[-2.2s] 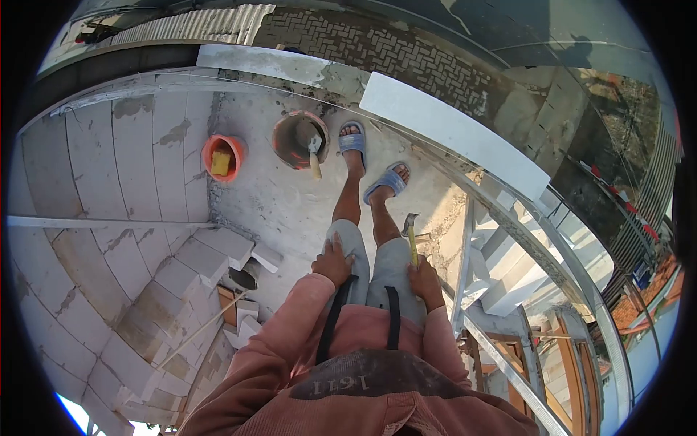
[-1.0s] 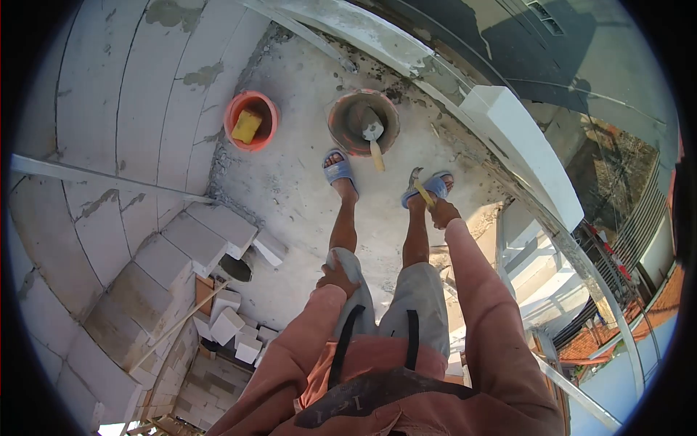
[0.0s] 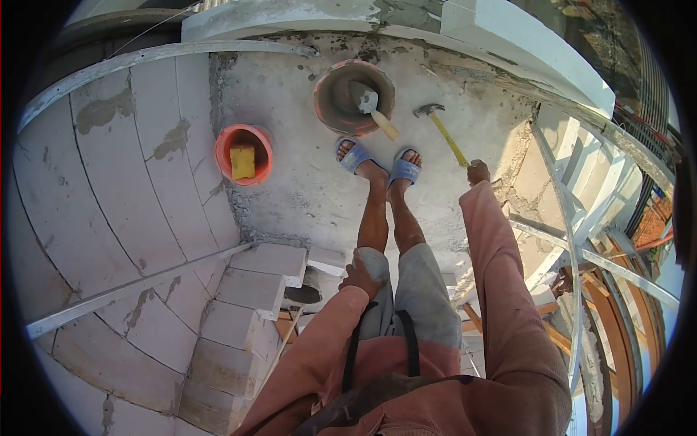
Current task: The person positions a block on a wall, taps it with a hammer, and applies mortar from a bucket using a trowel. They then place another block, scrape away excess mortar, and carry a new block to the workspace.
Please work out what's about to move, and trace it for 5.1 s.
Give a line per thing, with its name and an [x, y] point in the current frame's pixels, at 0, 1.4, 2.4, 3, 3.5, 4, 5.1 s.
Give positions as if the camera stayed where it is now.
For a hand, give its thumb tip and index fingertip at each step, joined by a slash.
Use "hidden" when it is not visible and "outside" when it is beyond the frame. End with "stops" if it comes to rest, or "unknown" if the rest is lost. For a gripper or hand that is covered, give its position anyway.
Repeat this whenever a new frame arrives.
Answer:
wooden-handled trowel: [375, 110] [381, 115] [403, 103] [366, 117] [391, 148] hidden hidden
mortar-coated orange bucket: [354, 97] [356, 96] [369, 99] [348, 99] stops
left hand: [385, 281]/[352, 249] [331, 109]/[316, 110] [334, 104]/[331, 96] [317, 125]/[308, 120] [305, 205]/[297, 198] [440, 258]/[422, 253] outside
right hand: [465, 165]/[469, 162] [393, 143]/[400, 144] [408, 124]/[417, 121] [364, 139]/[362, 143] [433, 303]/[427, 299] [369, 319]/[362, 311] [360, 362]/[358, 354]

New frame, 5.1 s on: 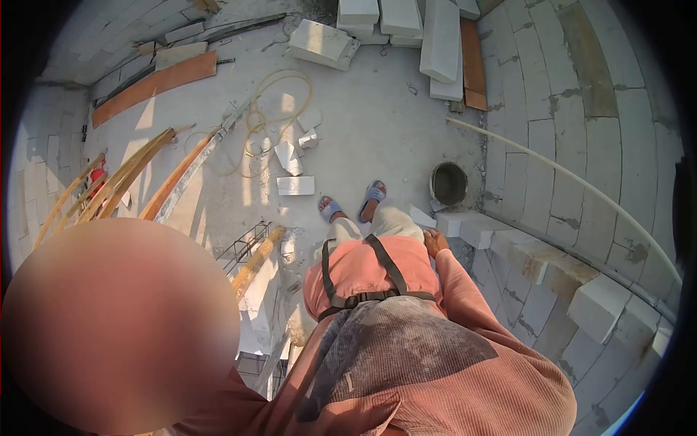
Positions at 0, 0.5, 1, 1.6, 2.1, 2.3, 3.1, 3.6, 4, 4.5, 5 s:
long white concrete block: [440, 39] [440, 39] [440, 39] [440, 39] [439, 40] [431, 44] [419, 85] [381, 167] [394, 181] [388, 177] [385, 177]
small white block offcut: [421, 217] [421, 217] [421, 217] [421, 217] [421, 217] [421, 217] [421, 217] [421, 217] [421, 217] [418, 223] [326, 206]
right hand: [424, 232]/[422, 231] [431, 187]/[432, 185] [439, 125]/[436, 131] [436, 96]/[426, 109] [446, 69]/[429, 81] [452, 73]/[434, 77] [408, 144]/[392, 139] [389, 218]/[376, 214] [412, 224]/[402, 234] [426, 229]/[419, 232] [325, 203]/[312, 221]

